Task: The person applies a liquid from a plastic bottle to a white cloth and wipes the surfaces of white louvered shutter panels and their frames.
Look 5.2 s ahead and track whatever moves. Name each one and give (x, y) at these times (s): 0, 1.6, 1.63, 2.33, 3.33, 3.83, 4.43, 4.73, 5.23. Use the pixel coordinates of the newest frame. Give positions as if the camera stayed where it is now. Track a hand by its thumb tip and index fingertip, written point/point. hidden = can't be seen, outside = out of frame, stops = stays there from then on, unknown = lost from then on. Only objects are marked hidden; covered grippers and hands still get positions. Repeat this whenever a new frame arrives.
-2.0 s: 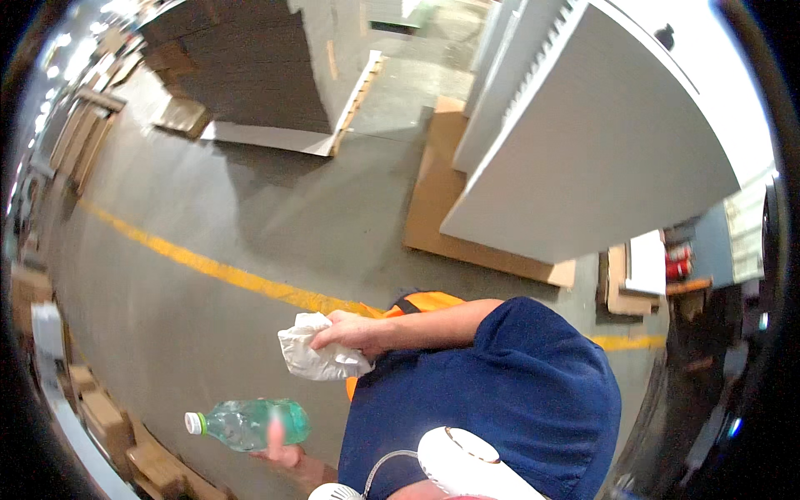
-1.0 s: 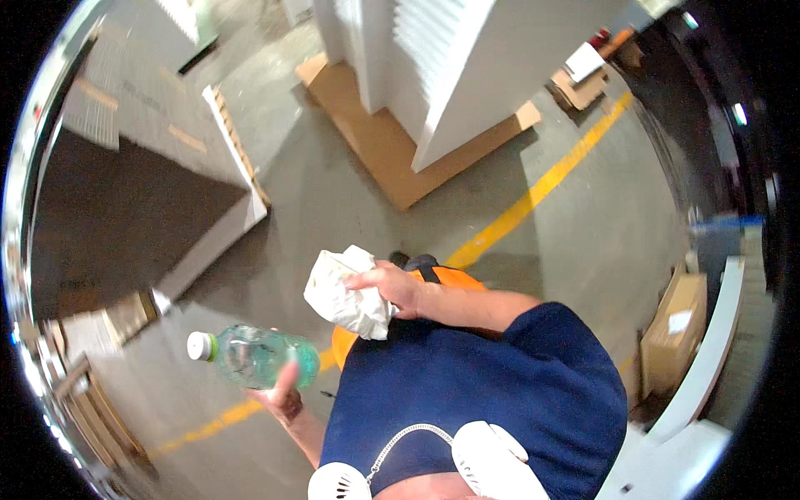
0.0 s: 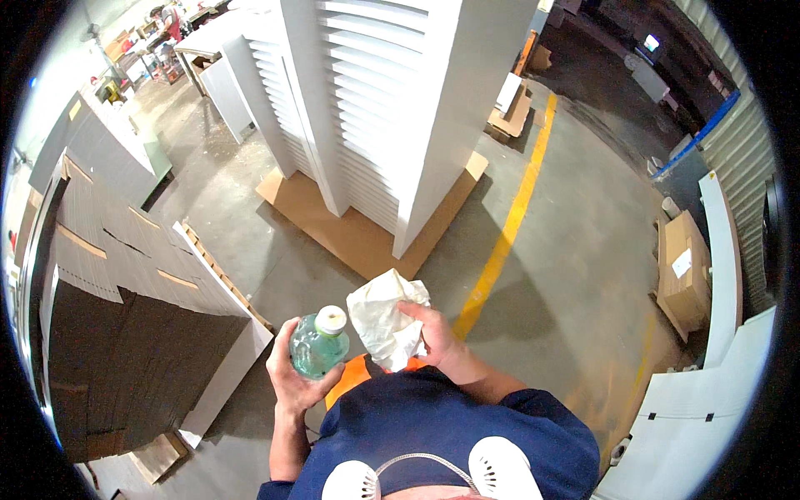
green plastic bottle with white cap: (319, 345) (298, 198) (299, 197) (295, 173) (301, 167) (283, 167) (287, 209) (252, 258) (251, 262)
white cloth: (386, 319) (365, 221) (365, 220) (366, 222) (363, 221) (356, 223) (378, 199) (485, 78) (497, 57)
left hand: (337, 364)/(297, 321) (271, 212)/(293, 166) (271, 210)/(294, 164) (271, 174)/(316, 150) (276, 163)/(317, 141) (277, 167)/(311, 151) (290, 236)/(279, 191) (264, 271)/(248, 241) (264, 275)/(247, 245)
right hand: (399, 305)/(381, 297) (371, 212)/(369, 201) (372, 210)/(369, 199) (374, 205)/(370, 199) (377, 201)/(369, 194) (366, 204)/(354, 198) (405, 178)/(389, 167) (472, 81)/(484, 65) (475, 77)/(464, 49)

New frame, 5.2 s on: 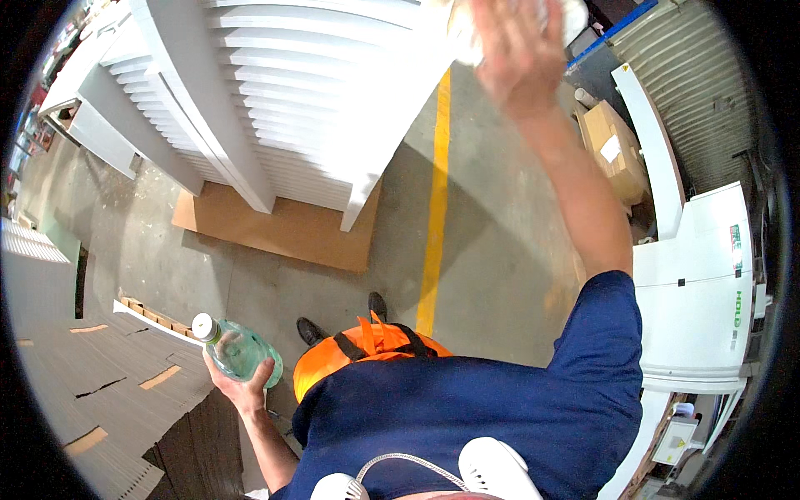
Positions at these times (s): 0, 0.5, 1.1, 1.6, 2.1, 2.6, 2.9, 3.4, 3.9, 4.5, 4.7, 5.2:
green plastic bottle with white cap: (240, 351) (249, 336) (248, 341) (249, 338) (252, 334) (255, 304) (261, 288) (254, 271) (238, 270) (245, 294) (271, 288) (239, 330)
white cloth: (512, 22) (462, 63) (445, 86) (486, 12) (488, 22) (383, 201) (384, 224) (363, 251) (362, 254) (351, 266) (343, 264) (419, 174)
left hand: (266, 359)/(219, 331) (277, 347)/(229, 315) (278, 354)/(229, 321) (279, 353)/(230, 316) (284, 352)/(230, 312) (283, 325)/(229, 281) (265, 307)/(224, 263) (220, 297)/(232, 238) (230, 279)/(255, 233) (248, 300)/(256, 253) (267, 317)/(241, 271) (263, 352)/(221, 317)
right hand: (473, 42)/(466, 7) (452, 88)/(430, 63) (442, 98)/(418, 71) (464, 35)/outside (454, 55)/(436, 27) (400, 204)/(378, 176) (406, 223)/(375, 190) (384, 252)/(351, 220) (381, 254)/(349, 220) (363, 260)/(341, 234) (359, 260)/(332, 234) (423, 184)/(421, 162)

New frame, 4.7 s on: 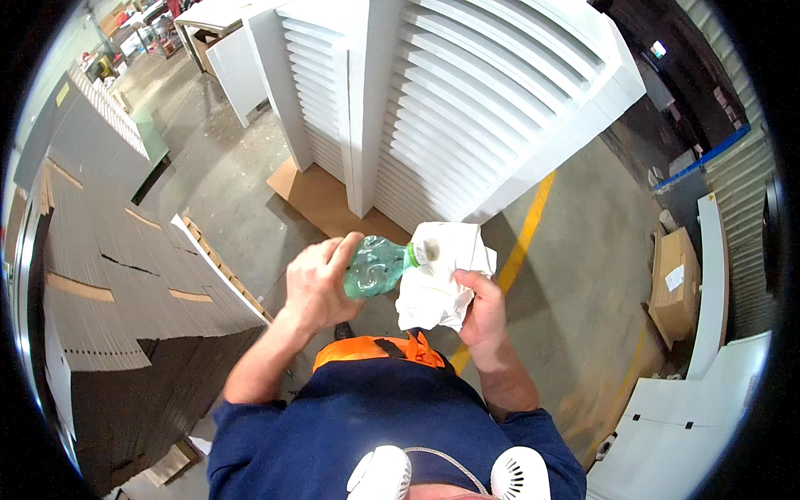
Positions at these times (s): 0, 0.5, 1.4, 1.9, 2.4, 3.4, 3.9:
green plastic bottle with white cap: (375, 265) (311, 291) (389, 277) (400, 284) (392, 289) (380, 272) (378, 262)
white cloth: (442, 274) (528, 229) (520, 208) (517, 205) (477, 215) (421, 284) (413, 283)
left hand: (355, 289)/(360, 238) (322, 320)/(302, 272) (393, 295)/(389, 263) (399, 298)/(399, 270) (391, 307)/(395, 275) (376, 284)/(380, 258) (364, 261)/(380, 248)
right hand: (460, 274)/(443, 247) (528, 237)/(532, 220) (522, 217)/(514, 200) (507, 208)/(504, 192) (481, 219)/(469, 205) (429, 285)/(429, 277) (416, 284)/(416, 274)

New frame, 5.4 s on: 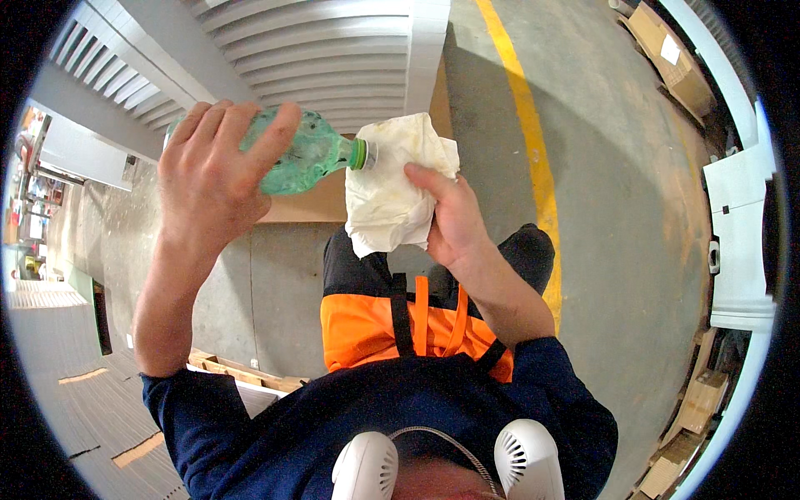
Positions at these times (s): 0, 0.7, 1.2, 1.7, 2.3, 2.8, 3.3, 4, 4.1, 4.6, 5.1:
green plastic bottle with white cap: (275, 151) (293, 202) (277, 253) (287, 255) (282, 268) (288, 249) (322, 225) (321, 196) (320, 191) (310, 172) (310, 179)
white cloth: (398, 184) (433, 122) (447, 31) outside outside (436, 74) (392, 171) (389, 185) (392, 184) (392, 182) (389, 189)
left hand: (246, 156)/(294, 111) (319, 237)/(279, 185) (307, 275)/(260, 234) (316, 280)/(269, 236) (312, 293)/(265, 250) (317, 274)/(273, 230) (320, 246)/(299, 200) (292, 218)/(304, 168) (291, 211)/(308, 162) (291, 186)/(322, 143) (292, 189)/(320, 147)
right hand: (409, 167)/(397, 150) (472, 100)/(443, 84) (440, 31)/(432, 1) (429, 3)/outside (436, 17)/outside (433, 85)/(434, 60) (410, 158)/(391, 154) (390, 179)/(382, 175) stops

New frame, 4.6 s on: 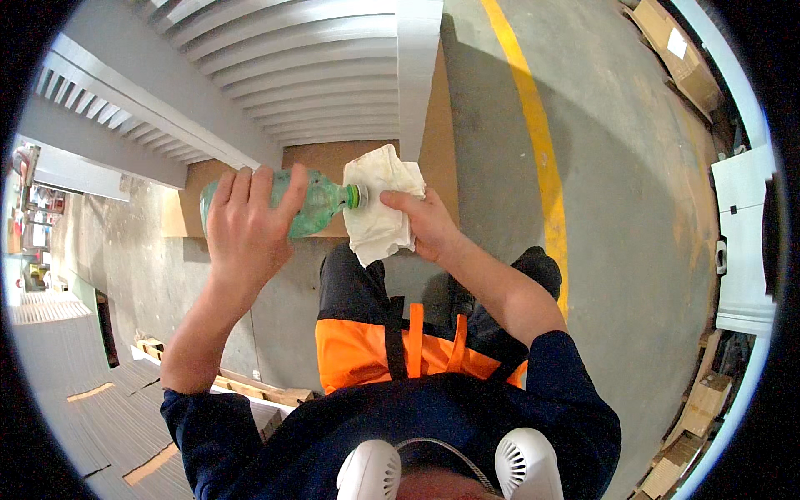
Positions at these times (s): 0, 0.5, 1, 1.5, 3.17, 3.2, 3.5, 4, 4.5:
green plastic bottle with white cap: (288, 203) (289, 209) (334, 210) (333, 210) (287, 276) (288, 277) (297, 276) (307, 265) (322, 273)
white cloth: (381, 203) (379, 210) (454, 180) (434, 124) (416, 148) (415, 150) (414, 154) (422, 142) (415, 169)
left hand: (271, 217)/(298, 172) (273, 220)/(296, 176) (358, 232)/(315, 189) (368, 224)/(315, 200) (346, 290)/(278, 261) (347, 291)/(278, 261) (356, 293)/(283, 259) (357, 286)/(293, 252) (363, 293)/(303, 254)
right hand: (382, 195)/(375, 185) (380, 200)/(375, 187) (472, 166)/(458, 146) (443, 127)/(420, 110) (424, 158)/(404, 149) (424, 161)/(404, 152) (424, 161)/(405, 153) (432, 148)/(411, 142) (422, 178)/(413, 162)

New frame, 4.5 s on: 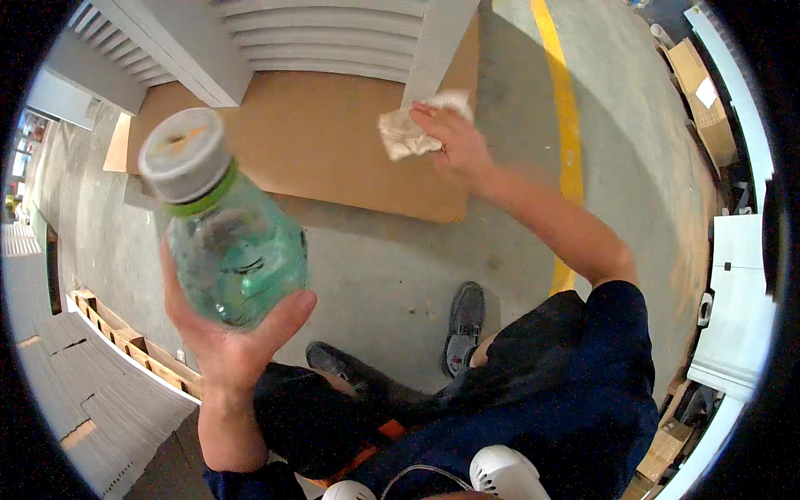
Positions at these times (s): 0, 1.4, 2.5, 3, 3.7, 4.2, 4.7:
green plastic bottle with white cap: (231, 244) (277, 239) (282, 240) (244, 237) (223, 233) (255, 241) (267, 236)
white cloth: (420, 125) (379, 206) (379, 208) (457, 29) (427, 113) (447, 78) (460, 28)
left hand: (297, 295)/(211, 204) (227, 275)/(242, 205) (261, 282)/(240, 207) (287, 285)/(222, 204) (273, 288)/(199, 209) (299, 290)/(227, 205) (313, 294)/(238, 205)
right hand: (427, 139)/(419, 115) (382, 187)/(360, 177) (385, 176)/(354, 175) (457, 68)/(434, 36) (438, 126)/(416, 111) (451, 88)/(430, 63) (464, 45)/(447, 8)

